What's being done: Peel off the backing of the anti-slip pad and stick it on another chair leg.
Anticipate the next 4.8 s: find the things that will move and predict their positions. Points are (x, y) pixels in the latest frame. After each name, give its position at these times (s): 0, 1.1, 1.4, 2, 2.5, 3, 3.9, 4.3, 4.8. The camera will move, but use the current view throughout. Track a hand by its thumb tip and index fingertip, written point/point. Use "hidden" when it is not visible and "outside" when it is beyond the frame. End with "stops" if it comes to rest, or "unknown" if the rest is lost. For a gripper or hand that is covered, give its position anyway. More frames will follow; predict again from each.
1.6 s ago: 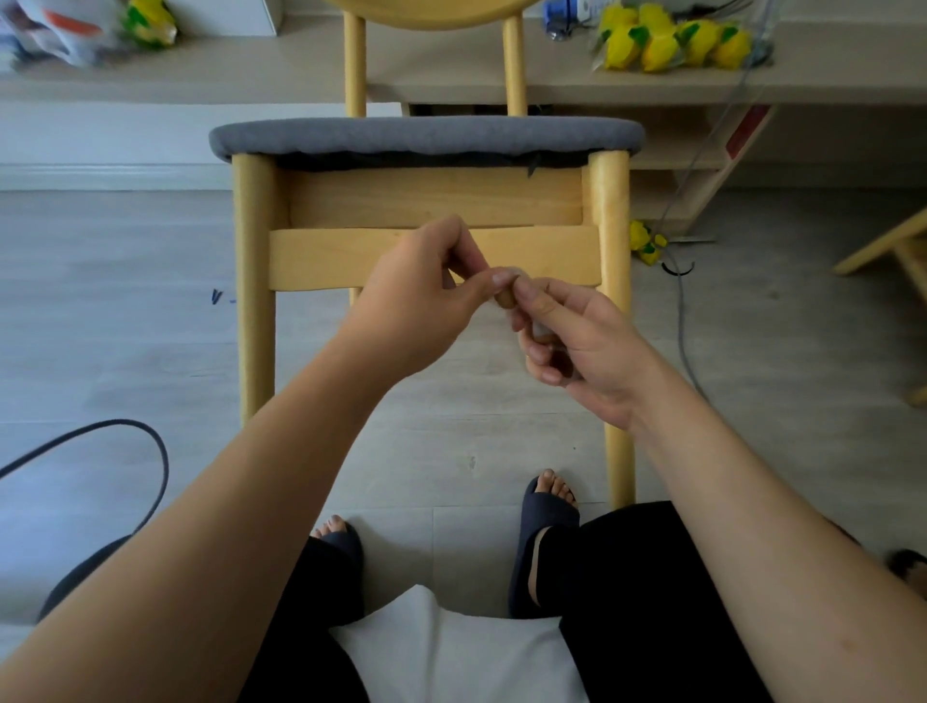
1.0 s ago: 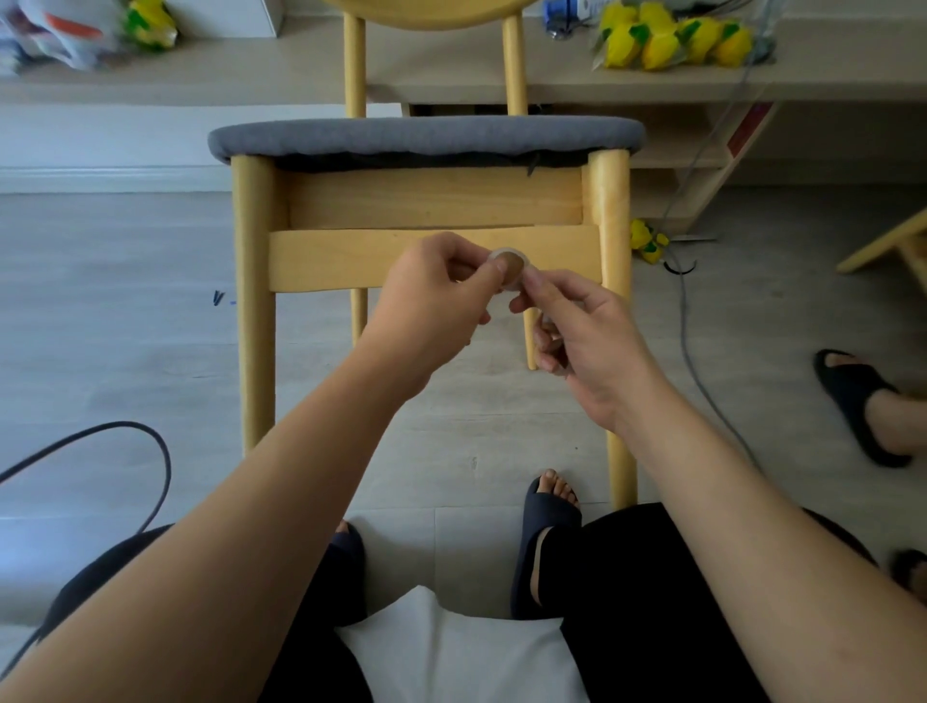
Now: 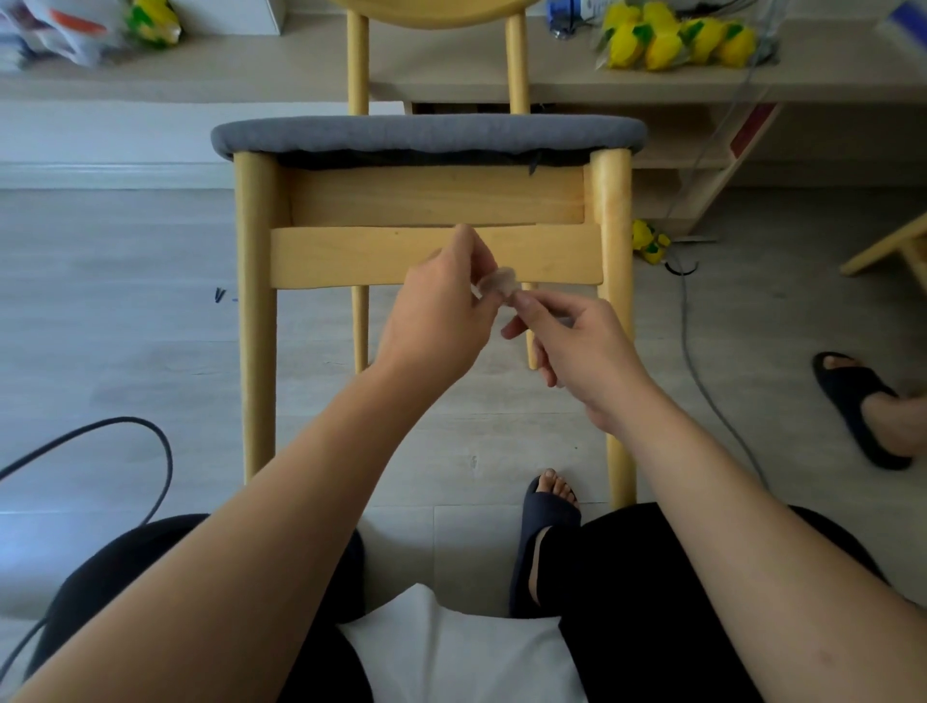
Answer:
round translucent anti-slip pad: (498, 283) (644, 477) (629, 516) (580, 496) (581, 471) (582, 450) (650, 498) (653, 544) (638, 539)
left hand: (502, 278)/(487, 268) (619, 475)/(631, 471) (613, 515)/(603, 502) (574, 481)/(572, 474) (514, 384)/(519, 382) (587, 426)/(591, 439) (637, 492)/(636, 491) (641, 539)/(665, 555) (619, 535)/(643, 561)
right hand: (521, 289)/(502, 297) (657, 473)/(640, 489) (630, 502)/(616, 521) (585, 484)/(567, 509) (520, 388)/(511, 411) (578, 446)/(584, 460) (652, 477)/(657, 511) (653, 526)/(651, 558) (642, 550)/(629, 548)

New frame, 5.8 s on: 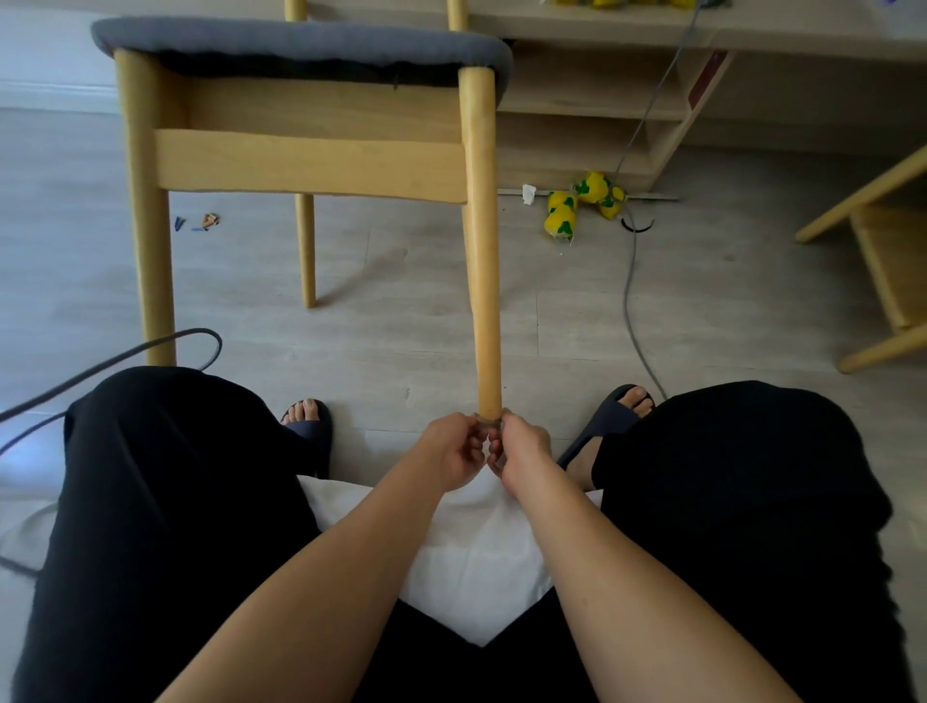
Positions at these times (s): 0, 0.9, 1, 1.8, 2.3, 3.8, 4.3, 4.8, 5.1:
left hand: (475, 433)/(493, 431) (466, 417)/(467, 421) (465, 416)/(468, 422) (466, 394)/(465, 412) (469, 405)/(471, 417) (481, 417)/(473, 427) (485, 416)/(485, 432) (456, 403)/(463, 419) (464, 403)/(471, 412)
right hand: (496, 420)/(484, 426) (503, 415)/(498, 422) (503, 414)/(500, 421) (505, 397)/(510, 409) (505, 416)/(502, 421) (501, 421)/(505, 430) (501, 420)/(505, 421) (517, 404)/(508, 411) (513, 401)/(494, 404)

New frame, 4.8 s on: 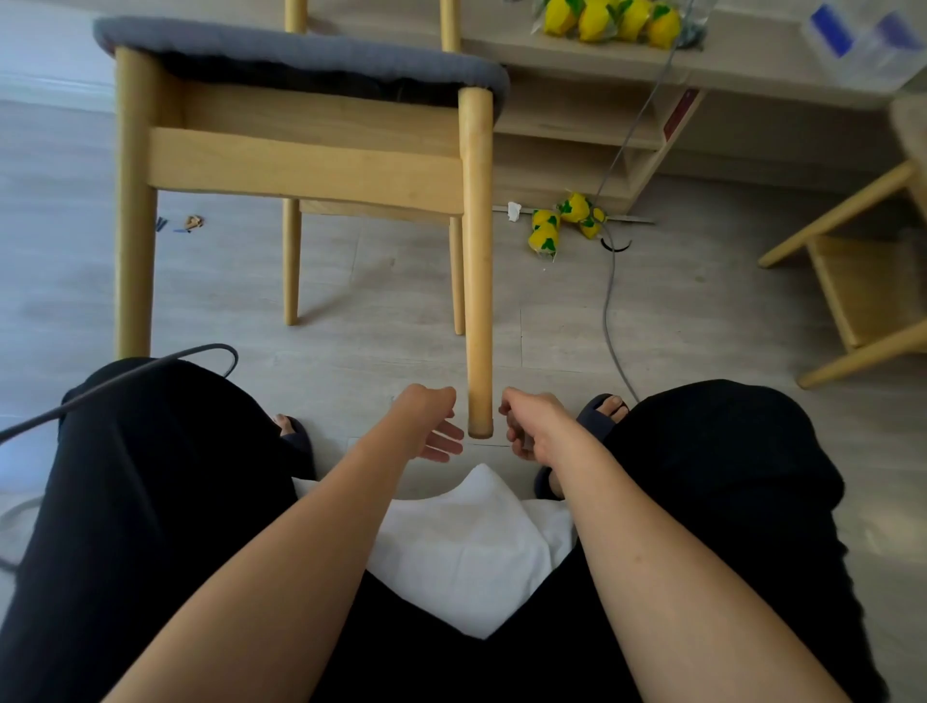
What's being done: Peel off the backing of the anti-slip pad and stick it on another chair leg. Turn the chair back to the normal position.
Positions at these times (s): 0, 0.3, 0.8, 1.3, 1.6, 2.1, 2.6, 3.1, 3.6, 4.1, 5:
wooden chair with gray seat: (310, 116) (310, 116) (310, 116) (310, 116) (310, 116) (313, 115) (313, 121) (309, 153) (312, 194) (308, 206) (328, 235)
left hand: (448, 406)/(454, 422) (456, 405)/(462, 415) (492, 449)/(462, 395) (488, 432)/(459, 372) (483, 434)/(460, 391) (456, 364)/(449, 285) (449, 273)/(445, 161) (435, 255)/(416, 190) (427, 359)/(403, 301) (397, 351)/(382, 219) (383, 359)/(398, 287)
right hand: (507, 407)/(499, 414) (503, 405)/(485, 407) (529, 373)/(522, 361) (527, 367)/(511, 367) (526, 365)/(508, 371) (449, 347)/(488, 332) (457, 355)/(491, 331) (452, 398)/(489, 368) (494, 165)/(502, 228) (465, 204)/(481, 251) (474, 206)/(493, 252)

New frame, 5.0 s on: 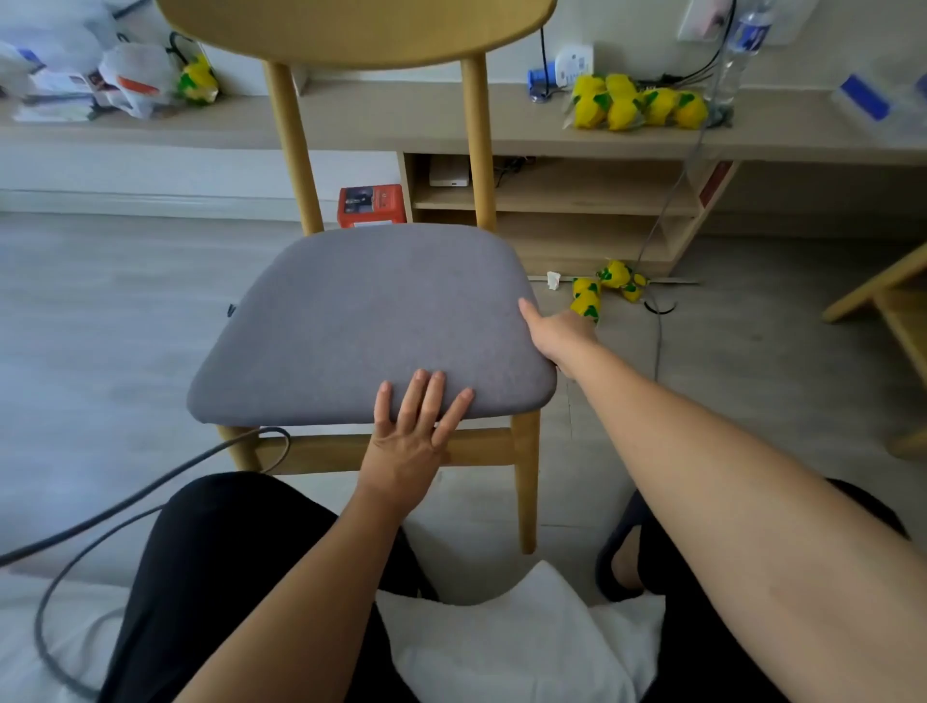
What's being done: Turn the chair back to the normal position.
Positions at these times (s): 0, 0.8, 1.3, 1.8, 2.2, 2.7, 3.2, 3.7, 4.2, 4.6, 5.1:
wooden chair with gray seat: (384, 326) (400, 310) (456, 290) (414, 290) (392, 282) (402, 287) (409, 291) (453, 302) (450, 298) (441, 289) (434, 256)
left hand: (438, 449)/(453, 382) (453, 451)/(454, 375) (393, 362)/(403, 320) (347, 349)/(344, 376) (294, 330)/(289, 369) (436, 363)/(379, 315) (433, 391)/(421, 324) (401, 393)/(417, 335) (398, 389)/(424, 329) (386, 355)/(416, 295) (402, 281)/(418, 226)
right hand: (523, 297)/(542, 336) (500, 315)/(517, 339) (508, 326)/(528, 356) (438, 346)/(453, 376) (514, 305)/(534, 321) (531, 248)/(566, 252) (547, 248)/(565, 262) (572, 338)/(600, 357) (557, 374)/(575, 378) (572, 310)/(599, 309) (565, 349)/(591, 332)

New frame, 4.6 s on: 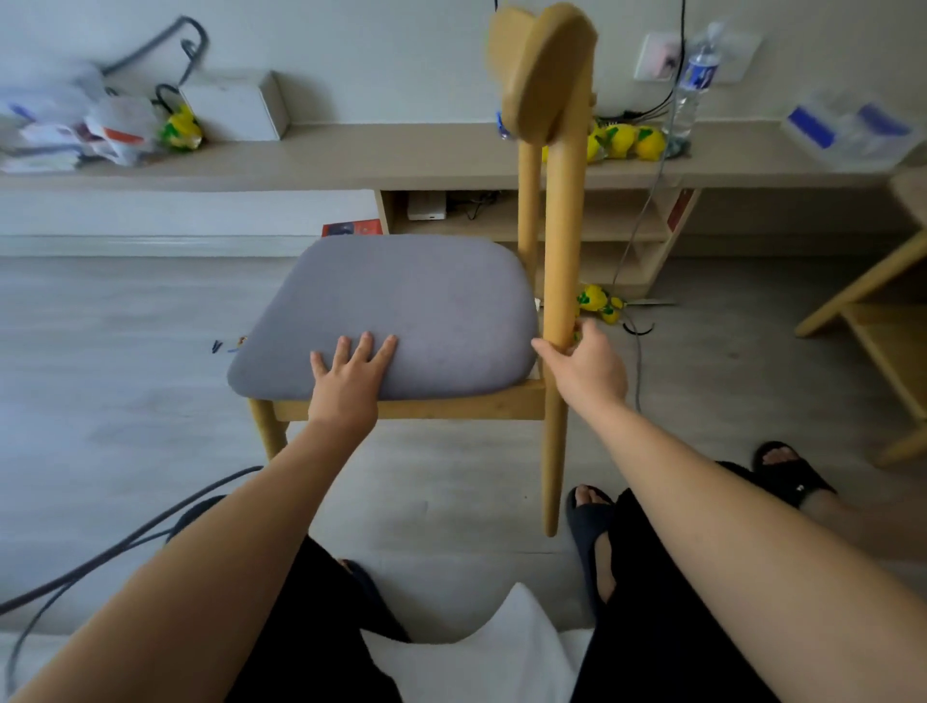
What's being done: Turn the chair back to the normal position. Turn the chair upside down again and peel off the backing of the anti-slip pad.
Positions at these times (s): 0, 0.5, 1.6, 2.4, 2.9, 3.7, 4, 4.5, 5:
wooden chair with gray seat: (413, 322) (407, 288) (412, 254) (418, 251) (417, 251) (398, 217) stops
round translucent anti-slip pad: hidden hidden hidden hidden hidden (493, 270) (467, 268) (458, 240) (459, 244)
left hand: (358, 388)/(386, 329) (372, 316)/(386, 264) (413, 287)/(391, 214) (444, 303)/(427, 229) (467, 348)/(461, 285) (490, 273)/(498, 257) (465, 261)/(469, 283) (463, 241)/(460, 242) (459, 245)/(458, 253)
right hand: (534, 338)/(561, 336) (533, 375)/(559, 357) (529, 391)/(549, 387) (520, 372)/(558, 344) (537, 359)/(560, 321) (492, 261)/(492, 248) (480, 247)/(459, 261) (471, 227)/(453, 232) (466, 239)/(435, 215)

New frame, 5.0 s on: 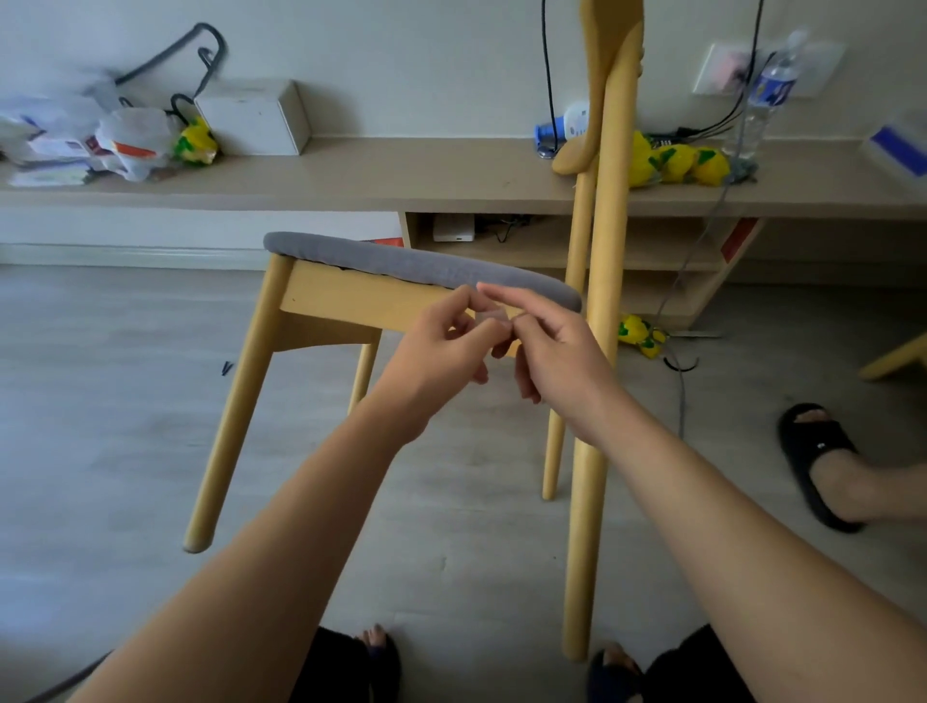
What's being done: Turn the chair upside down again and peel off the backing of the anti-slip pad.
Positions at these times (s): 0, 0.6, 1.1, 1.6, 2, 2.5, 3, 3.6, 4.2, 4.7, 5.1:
round translucent anti-slip pad: (507, 316) (521, 323) (513, 366) (507, 347) (487, 294) (507, 299) (509, 305) (504, 306) (508, 298) (519, 280) (512, 299)
left hand: (508, 318)/(505, 326) (517, 322)/(504, 357) (504, 360)/(509, 366) (496, 360)/(489, 355) (478, 290)/(472, 295) (502, 302)/(487, 301) (522, 327)/(490, 313) (506, 303)/(484, 312) (510, 299)/(488, 300) (511, 287)/(512, 275) (516, 297)/(514, 319)
right hand: (516, 309)/(479, 279) (533, 309)/(519, 322) (541, 366)/(517, 365) (527, 356)/(513, 344) (502, 299)/(500, 292) (522, 296)/(515, 293) (517, 301)/(505, 297) (518, 300)/(517, 316) (529, 282)/(523, 319) (541, 276)/(508, 285) (524, 283)/(509, 314)

